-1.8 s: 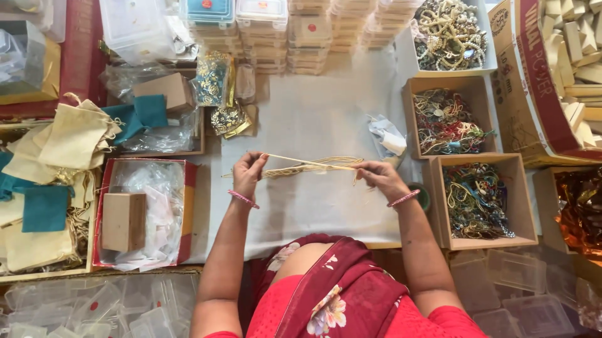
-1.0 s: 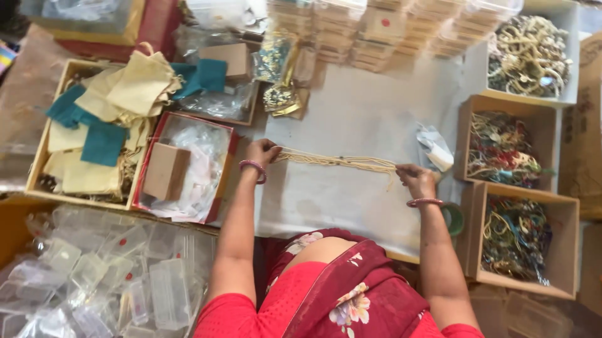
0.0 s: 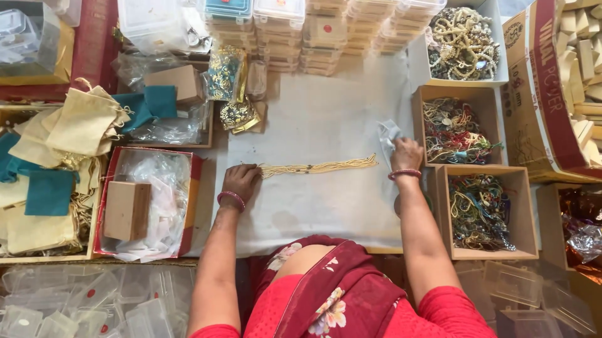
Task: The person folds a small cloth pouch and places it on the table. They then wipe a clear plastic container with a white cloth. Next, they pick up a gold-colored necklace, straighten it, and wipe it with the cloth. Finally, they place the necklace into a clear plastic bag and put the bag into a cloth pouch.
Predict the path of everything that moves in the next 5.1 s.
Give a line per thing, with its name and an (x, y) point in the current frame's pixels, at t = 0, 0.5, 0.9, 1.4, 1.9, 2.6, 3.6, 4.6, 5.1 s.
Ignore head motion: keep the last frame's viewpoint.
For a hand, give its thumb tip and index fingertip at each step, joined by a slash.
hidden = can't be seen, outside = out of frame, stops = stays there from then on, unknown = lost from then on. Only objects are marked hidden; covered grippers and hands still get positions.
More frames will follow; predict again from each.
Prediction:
gold multi-strand necklace: (310, 168) (351, 165) (307, 167) (346, 165) (307, 166) (309, 166) (303, 165) (299, 162) (302, 160)
white wiping cloth: (392, 141) (307, 152) (386, 145) (297, 152) (364, 130) (389, 145) (356, 128) (371, 135) (371, 133)
left hand: (259, 176)/(258, 170) (255, 175)/(258, 170) (255, 174)/(257, 169) (260, 173)/(259, 169) (261, 174)/(257, 168) (259, 171)/(257, 167) (258, 172)/(255, 169) (250, 169)/(248, 166) (296, 178)/(291, 155)
right hand: (399, 147)/(394, 142) (287, 193)/(286, 166) (373, 157)/(380, 143) (292, 184)/(293, 157) (358, 153)/(360, 134) (384, 161)/(383, 148) (353, 151)/(353, 132) (344, 158)/(349, 138) (346, 159)/(353, 138)

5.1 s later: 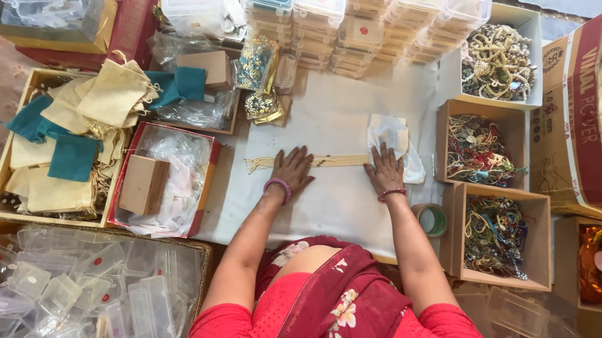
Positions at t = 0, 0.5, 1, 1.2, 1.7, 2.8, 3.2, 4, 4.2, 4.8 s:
gold multi-strand necklace: (322, 161) (316, 167) (316, 166) (327, 164) (331, 167) (312, 168) (322, 167) (331, 168) (333, 165) (329, 173)
white wiping cloth: (394, 144) (367, 137) (378, 147) (399, 117) (363, 121) stops
left hand: (313, 178)/(311, 155) (281, 171)/(270, 147) (281, 175)/(270, 149) (281, 175)/(272, 149) (288, 169)/(289, 167) (308, 161)/(313, 161) (304, 154)/(308, 153) (281, 138)/(292, 145) (301, 137)/(308, 141) (334, 156)/(343, 153)
right hand: (365, 166)/(375, 146) (354, 157)/(355, 145) (368, 168)/(369, 153) (411, 120)/(408, 112) (373, 167)/(374, 164) (315, 163)/(318, 160) (337, 172)/(336, 165) (391, 174)/(393, 174) (381, 157)/(381, 152) (342, 171)/(346, 167)

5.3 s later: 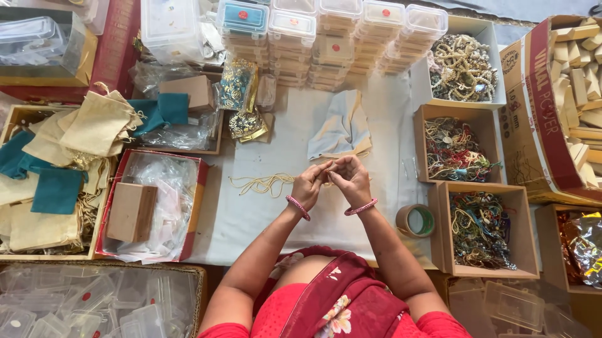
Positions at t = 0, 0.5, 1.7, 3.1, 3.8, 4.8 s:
gold multi-strand necklace: (318, 177) (315, 183) (296, 181) (300, 177) (317, 183) (320, 200)
left hand: (325, 173)/(330, 160) (325, 171)/(329, 179) (310, 157)/(319, 159) (332, 175)/(333, 147) (246, 152)/(246, 138) (311, 174)/(314, 175)
right hand: (331, 171)/(336, 163) (332, 172)/(338, 164) (321, 186)/(321, 184) (337, 169)/(333, 157) (363, 183)/(361, 191) (315, 178)/(316, 163)

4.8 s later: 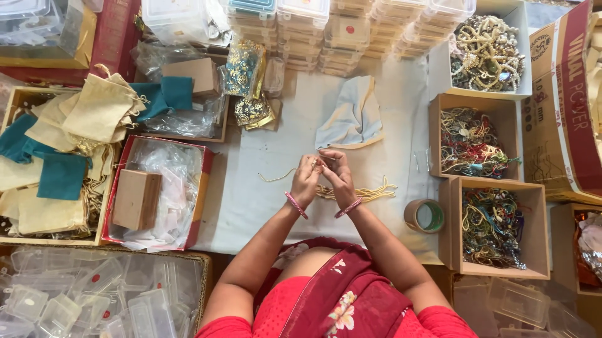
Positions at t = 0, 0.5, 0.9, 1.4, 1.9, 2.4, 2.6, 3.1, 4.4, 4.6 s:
gold multi-strand necklace: (327, 191) (327, 184) (332, 177) (337, 163) (345, 163) (330, 164) (339, 167) (330, 163) stops
white wiping cloth: (351, 116) (351, 116) (351, 116) (346, 110) (297, 153) (379, 134) (301, 150) (398, 142) (344, 144) (399, 139)
left hand: (319, 163)/(322, 164) (298, 139)/(309, 146) (264, 149)/(276, 148) (270, 156)/(282, 162) (266, 159)/(277, 160) (261, 154)/(271, 161) stops
right hand: (323, 168)/(325, 152) (315, 182)/(309, 185) (371, 179)/(367, 178) (336, 130)/(350, 93) (295, 188)/(293, 163) (377, 149)/(389, 143) (290, 188)/(290, 164) (374, 159)/(385, 145) (333, 174)/(340, 151) (383, 160)/(395, 145)

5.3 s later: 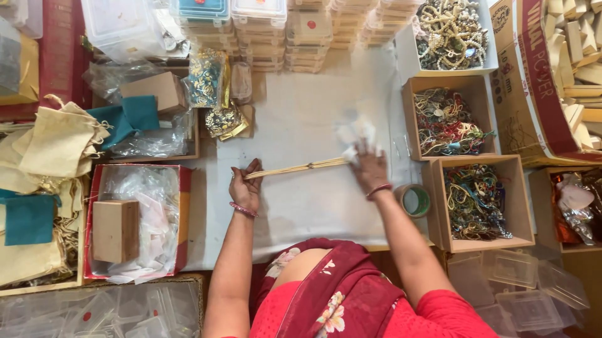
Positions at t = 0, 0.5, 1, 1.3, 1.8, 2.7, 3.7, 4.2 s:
gold multi-strand necklace: (307, 166) (317, 165) (309, 165) (320, 164) (306, 163) (318, 165) (323, 173) (317, 185)
white wiping cloth: (356, 137) (284, 158) (377, 131) (298, 144) (357, 134) (380, 133) stops
left hand: (231, 167)/(245, 173) (231, 168)/(245, 172) (232, 166)/(244, 172) (231, 167)/(244, 172) (232, 166)/(245, 172) (285, 152)/(292, 151) (306, 168)/(320, 171) (309, 185)/(313, 196)
right hand: (348, 163)/(356, 142) (279, 190)/(276, 165) (364, 153)/(372, 132) (297, 173)/(295, 155) (356, 155)/(362, 133) (286, 186)/(285, 150) (306, 182)/(315, 186) (313, 179)/(319, 188)

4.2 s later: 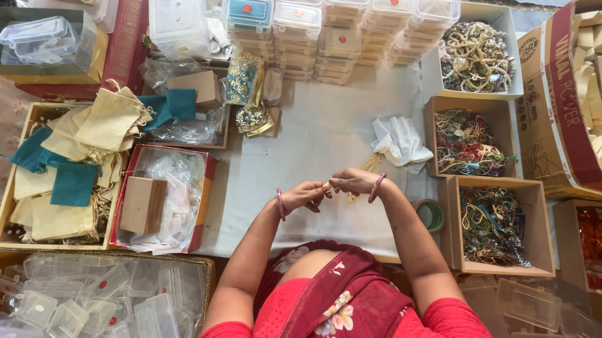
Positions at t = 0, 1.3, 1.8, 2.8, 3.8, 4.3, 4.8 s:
gold multi-strand necklace: (334, 187) (321, 184) (314, 171) (325, 192) (332, 185) (333, 182) (332, 188)
left hand: (327, 186)/(329, 197) (317, 177)/(322, 192) (306, 161)/(319, 159) (331, 208)/(330, 200) (326, 195)/(332, 180) (323, 190)/(325, 179) (329, 195)/(333, 188)
right hand: (331, 181)/(336, 191) (323, 185)/(326, 180) (325, 170)/(319, 181) (327, 201)/(322, 183) (329, 189)/(332, 176) (326, 188)/(331, 178) (337, 186)/(336, 181)

